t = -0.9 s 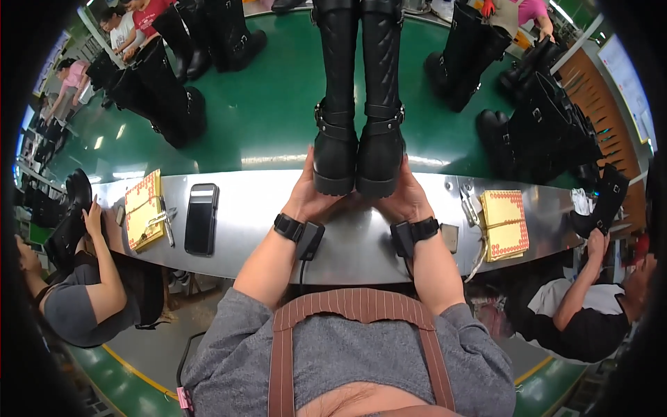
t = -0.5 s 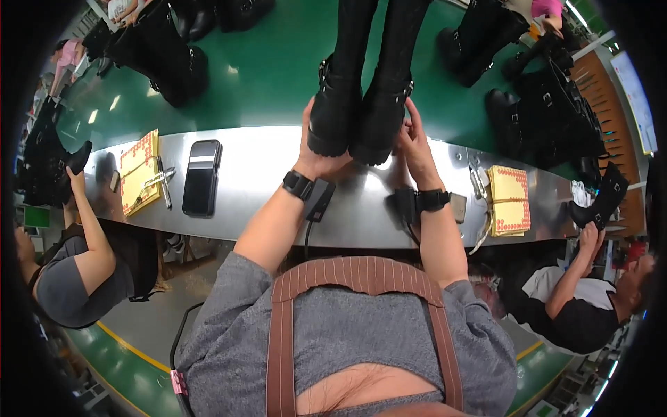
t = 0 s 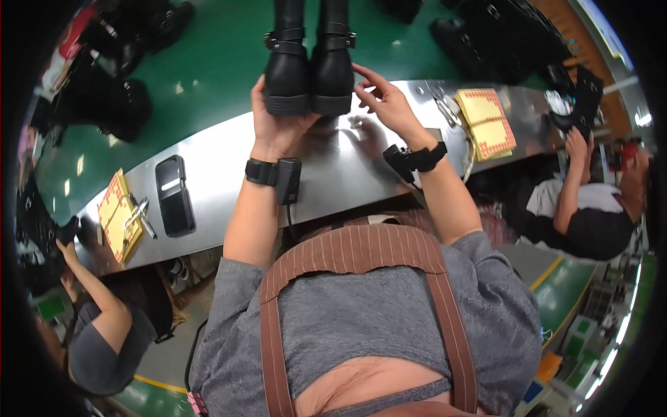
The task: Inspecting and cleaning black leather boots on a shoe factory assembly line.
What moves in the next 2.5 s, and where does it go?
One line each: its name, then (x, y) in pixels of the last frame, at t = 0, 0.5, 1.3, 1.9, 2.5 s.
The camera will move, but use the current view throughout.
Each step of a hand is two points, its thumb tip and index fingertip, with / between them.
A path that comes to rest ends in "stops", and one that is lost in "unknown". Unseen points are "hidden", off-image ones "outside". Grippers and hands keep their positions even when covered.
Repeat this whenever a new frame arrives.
pair of black leather boots: (311, 47) (308, 49) (315, 54) (320, 53) (289, 52)
small tan cleaning block: (434, 137) (418, 122) (357, 70) (387, 83) (349, 135)
left hand: (262, 78)/(303, 67) (260, 82)/(298, 65) (264, 79)/(304, 67) (264, 79)/(301, 67) (251, 82)/(288, 63)
right hand: (354, 90)/(353, 67) (418, 113)/(428, 109) (346, 64)/(363, 53) (366, 71)/(376, 64) (340, 137)/(356, 120)

